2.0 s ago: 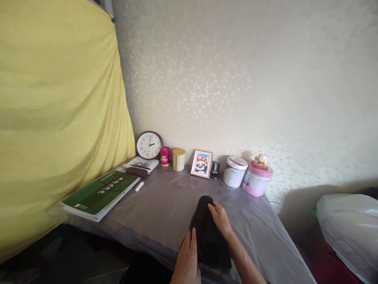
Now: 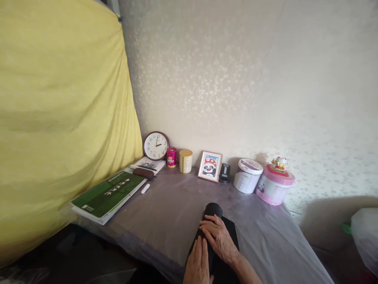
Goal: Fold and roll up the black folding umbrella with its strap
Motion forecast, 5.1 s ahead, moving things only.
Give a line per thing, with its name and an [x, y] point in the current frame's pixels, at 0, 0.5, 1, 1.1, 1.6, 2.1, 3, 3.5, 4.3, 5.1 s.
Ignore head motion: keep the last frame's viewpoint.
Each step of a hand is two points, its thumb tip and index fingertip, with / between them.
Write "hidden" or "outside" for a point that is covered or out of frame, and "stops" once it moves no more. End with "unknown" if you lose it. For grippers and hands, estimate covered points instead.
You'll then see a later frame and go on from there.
left hand: [207, 276]/[204, 242] [204, 282]/[204, 241] [203, 283]/[203, 239] outside/[202, 239] outside/[200, 241] outside/[200, 241] outside/[199, 240] outside/[199, 240] [198, 281]/[197, 242] [197, 282]/[201, 242]
right hand: [205, 228]/[198, 229] [208, 207]/[202, 209] [237, 222]/[233, 224] [236, 226]/[232, 229] [233, 226]/[229, 231] [227, 219]/[224, 220] [222, 226]/[222, 226] [221, 225]/[221, 230] [206, 218]/[205, 216] [202, 232]/[197, 231]

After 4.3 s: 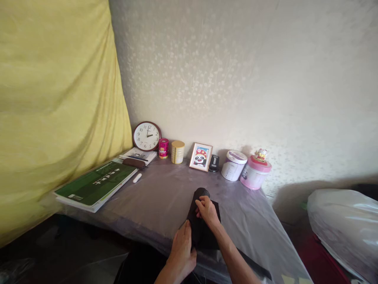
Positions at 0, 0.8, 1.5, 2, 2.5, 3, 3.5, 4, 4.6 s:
right hand: [197, 201]/[196, 199] [195, 212]/[190, 211] [205, 190]/[203, 187] [219, 210]/[216, 211] [206, 207]/[207, 200] [198, 206]/[199, 198] [194, 206]/[191, 202] [194, 208]/[189, 205] [201, 189]/[198, 188]

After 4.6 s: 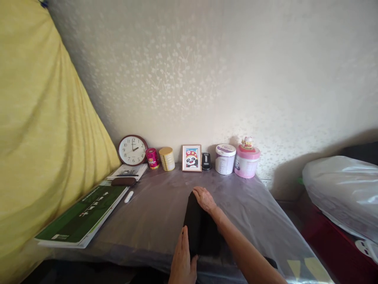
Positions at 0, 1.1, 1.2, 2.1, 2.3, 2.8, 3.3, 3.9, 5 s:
black folding umbrella: [194, 222] [194, 222] [194, 222] [191, 220] [191, 220] stops
left hand: [192, 255]/[185, 228] [192, 252]/[183, 227] [192, 252]/[184, 227] [189, 251]/[182, 226] [188, 250]/[180, 226] [186, 249]/[178, 229] [186, 250]/[182, 225] [184, 250]/[178, 226] [183, 248]/[177, 227]
right hand: [196, 191]/[193, 190] [207, 208]/[201, 208] [207, 208]/[201, 208] [198, 220]/[187, 213] [192, 217]/[187, 217] [183, 214]/[180, 217] [183, 218]/[177, 218] [185, 198]/[180, 197] [203, 211]/[197, 206]

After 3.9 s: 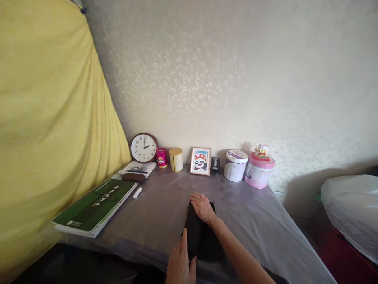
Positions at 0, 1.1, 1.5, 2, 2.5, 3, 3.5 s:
right hand: [193, 202]/[188, 200] [211, 218]/[204, 212] [207, 209]/[202, 204] [198, 207]/[199, 199] [198, 204]/[200, 198] [208, 207]/[206, 202] [204, 202]/[204, 199]

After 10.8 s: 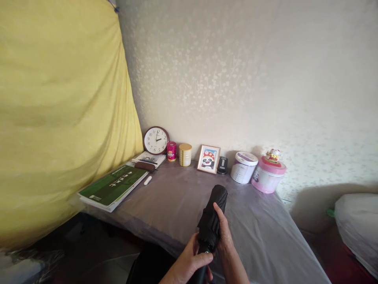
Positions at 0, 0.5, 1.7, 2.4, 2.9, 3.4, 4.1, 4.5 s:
left hand: [213, 254]/[210, 236] [214, 262]/[215, 249] [213, 261]/[211, 242] [202, 261]/[196, 225] [192, 259]/[198, 223] [206, 259]/[202, 224] [205, 250]/[200, 217] [196, 252]/[200, 220]

